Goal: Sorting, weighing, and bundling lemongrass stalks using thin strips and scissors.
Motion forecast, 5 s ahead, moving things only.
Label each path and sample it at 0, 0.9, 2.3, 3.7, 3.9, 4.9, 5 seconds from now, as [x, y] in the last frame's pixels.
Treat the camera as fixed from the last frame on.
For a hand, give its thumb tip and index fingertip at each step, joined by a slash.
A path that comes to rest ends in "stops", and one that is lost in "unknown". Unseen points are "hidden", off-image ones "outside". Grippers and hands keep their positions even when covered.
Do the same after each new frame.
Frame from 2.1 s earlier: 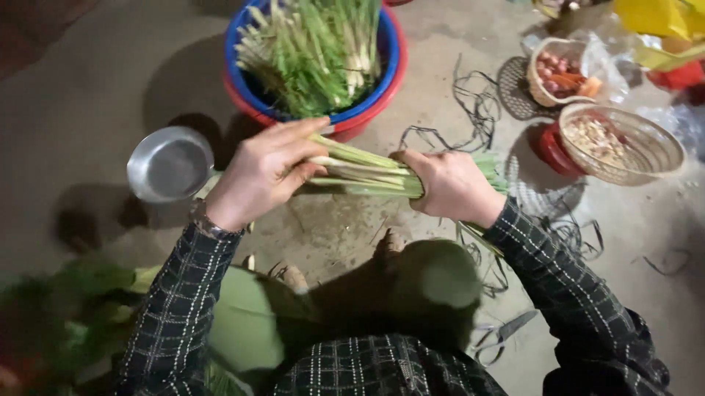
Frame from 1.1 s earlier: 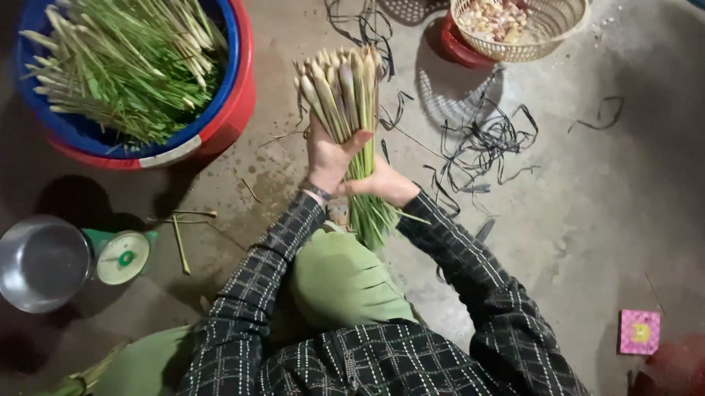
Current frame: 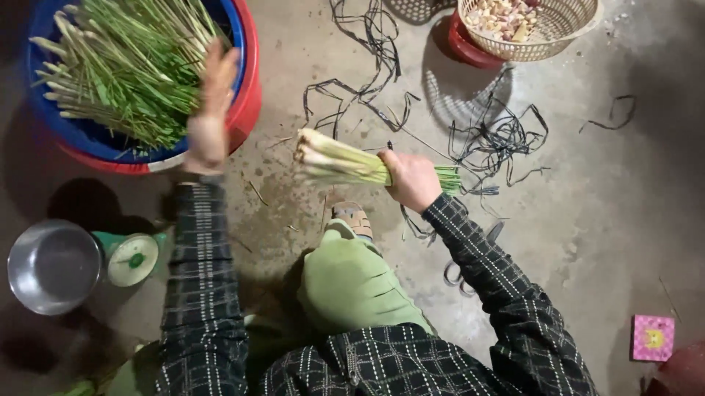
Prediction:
thick lemongrass bundle: [374, 169] [367, 222] [439, 206] [219, 208] [216, 206] [229, 278] [226, 230]
thin black tying strip: hidden hidden [387, 130] hidden [271, 148] [286, 262] [254, 240]
left hand: [237, 91]/[244, 79] [381, 214]/[388, 212] [386, 123]/[387, 121] [72, 156]/[92, 159] [125, 185]/[137, 189] [204, 259]/[207, 258] [220, 279]/[224, 277]
right hand: [387, 177]/[382, 155] [365, 248]/[368, 242] [425, 250]/[433, 226] [242, 261]/[204, 179] [240, 257]/[207, 202] [273, 292]/[262, 275] [258, 262]/[250, 259]

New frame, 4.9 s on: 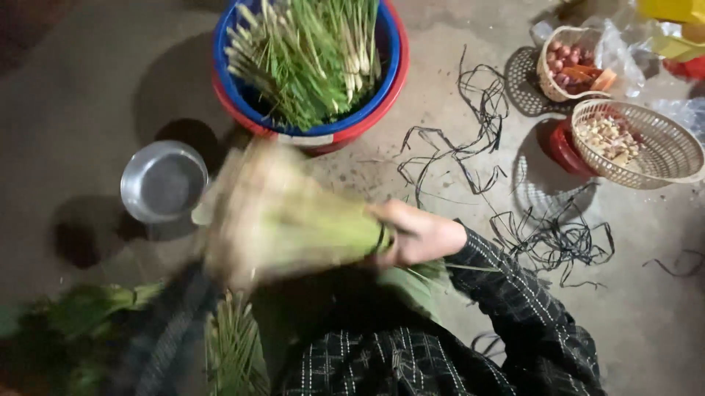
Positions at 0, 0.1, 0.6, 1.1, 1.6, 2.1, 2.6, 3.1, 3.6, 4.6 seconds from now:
thick lemongrass bundle: [336, 229] [345, 192] [331, 225] [312, 228] [323, 233] [330, 232] [332, 251] [353, 237] [330, 234] [334, 237]
thin black tying strip: [382, 238] [360, 210] [339, 231] [330, 240] [342, 244] [347, 248] [354, 261] [367, 248] [346, 245] [346, 246]
left hand: [320, 206]/[322, 206] [319, 229]/[322, 229] [330, 259]/[330, 258] [326, 246]/[332, 244] [328, 256]/[333, 254] [341, 264]/[334, 256] [335, 286]/[334, 275] [349, 268]/[352, 254] [341, 267]/[341, 264] [333, 266]/[332, 251]
right hand: [366, 255]/[362, 239] [357, 229]/[351, 223] [333, 255]/[340, 222] [343, 253]/[342, 226] [347, 254]/[341, 220] [363, 252]/[354, 246] [388, 219]/[388, 219] [407, 251]/[397, 246] [367, 246]/[354, 241] [363, 250]/[352, 245]

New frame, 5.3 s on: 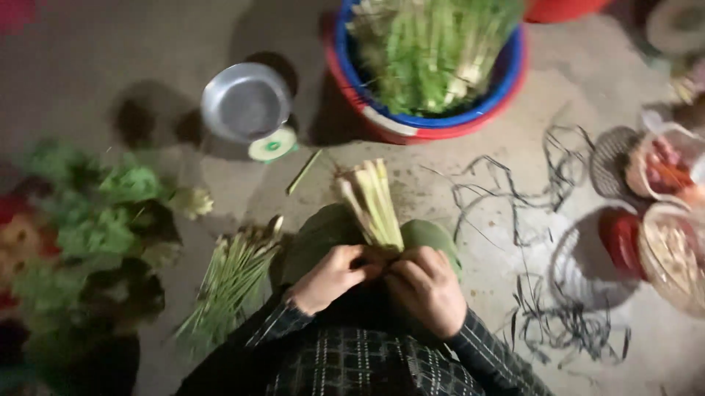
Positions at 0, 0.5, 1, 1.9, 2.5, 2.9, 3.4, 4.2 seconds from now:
left hand: [373, 273]/[383, 265] [358, 270]/[363, 262] [380, 278]/[387, 271] [386, 274]/[396, 254] [387, 274]/[387, 270] [384, 273]/[394, 252] [382, 276]/[382, 265] [376, 274]/[385, 268]
right hand: [390, 277]/[393, 268] [413, 272]/[413, 267] [415, 269]/[418, 266] [402, 272]/[405, 265] [404, 269]/[405, 262] [404, 290]/[403, 282] [394, 270]/[400, 261] [394, 277]/[399, 271]

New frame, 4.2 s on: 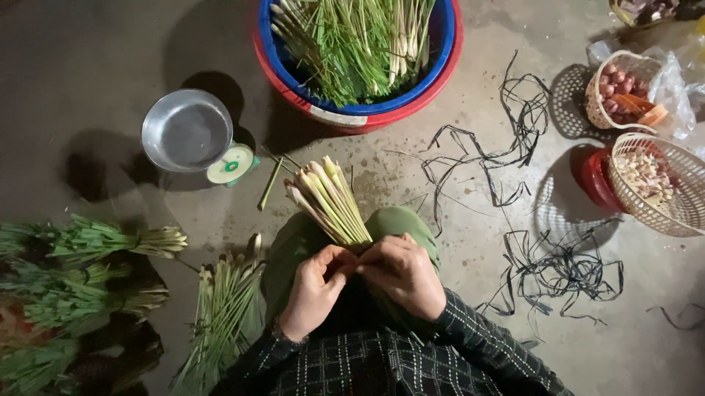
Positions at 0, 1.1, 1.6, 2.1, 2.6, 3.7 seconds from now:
right hand: [363, 272]/[365, 265] [361, 272]/[361, 259] [359, 268]/[357, 252] [363, 269]/[361, 256] [370, 278]/[364, 261] [382, 263]/[385, 261]

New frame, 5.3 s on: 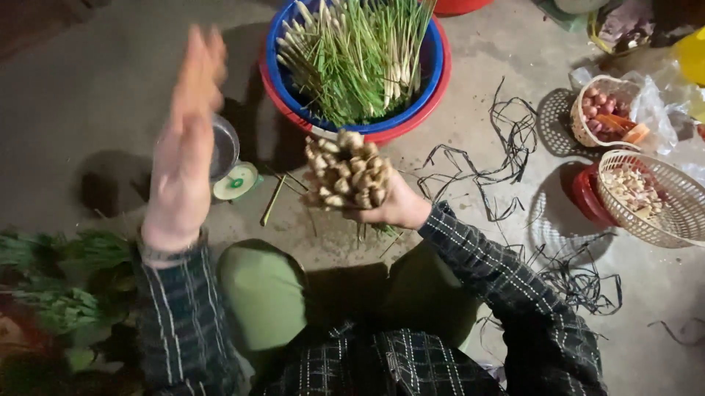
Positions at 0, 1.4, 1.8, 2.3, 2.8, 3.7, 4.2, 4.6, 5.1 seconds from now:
thick lemongrass bundle: [358, 189] [107, 173] [30, 172] [74, 221] [75, 211] [75, 211] [75, 211] [75, 211] hidden
small handful of lemongrass stalks: hidden hidden hidden hidden hidden [294, 80] [328, 95] [329, 108] [434, 41]
left hand: [262, 141]/[232, 65] [153, 160]/[87, 157] [14, 153]/outside [46, 206]/[19, 232] [111, 137]/[81, 118] [291, 90]/[285, 86] [316, 140]/[315, 127] [279, 45]/[288, 39] [365, 94]/[369, 71]
right hand: [343, 219]/[341, 151] [344, 192]/[339, 190] [367, 196]/[359, 192] [379, 194]/[372, 190] [328, 200]/[327, 193] [336, 167]/[336, 163] [317, 80]/[324, 89] [318, 100]/[313, 104] [426, 32]/[429, 31]

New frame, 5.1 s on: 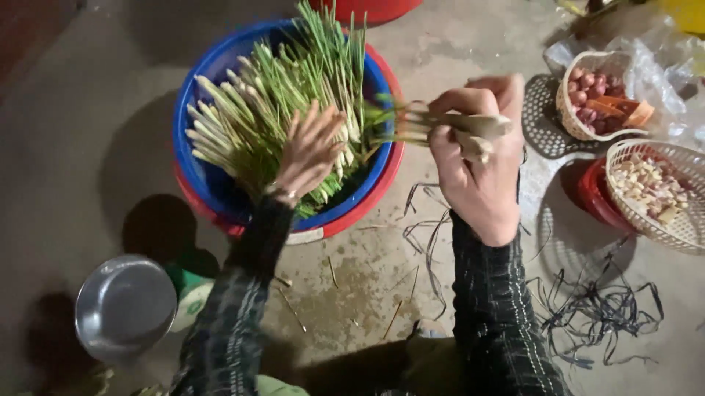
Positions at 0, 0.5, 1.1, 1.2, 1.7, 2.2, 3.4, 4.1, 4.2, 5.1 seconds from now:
loose bunch of lemongrass stalks: [344, 82] [347, 93] [339, 97] [340, 93] [340, 92] [327, 96] [330, 97] [354, 104] [365, 119] [403, 226]
left hand: [343, 143]/[341, 110] [332, 174]/[328, 150] [329, 178]/[327, 148] [326, 176]/[326, 153] [333, 174]/[327, 149] [330, 180]/[317, 150] [328, 177]/[323, 152] [326, 180]/[317, 150] [329, 178]/[318, 146] [319, 264]/[361, 262]
right hand: [426, 120]/[427, 101] [355, 134]/[342, 125] [346, 142]/[364, 99] [352, 139]/[361, 97] [343, 139]/[364, 95] [338, 143]/[348, 112] [345, 141]/[353, 119] [357, 140]/[362, 131] [367, 159]/[369, 143] [408, 266]/[396, 253]

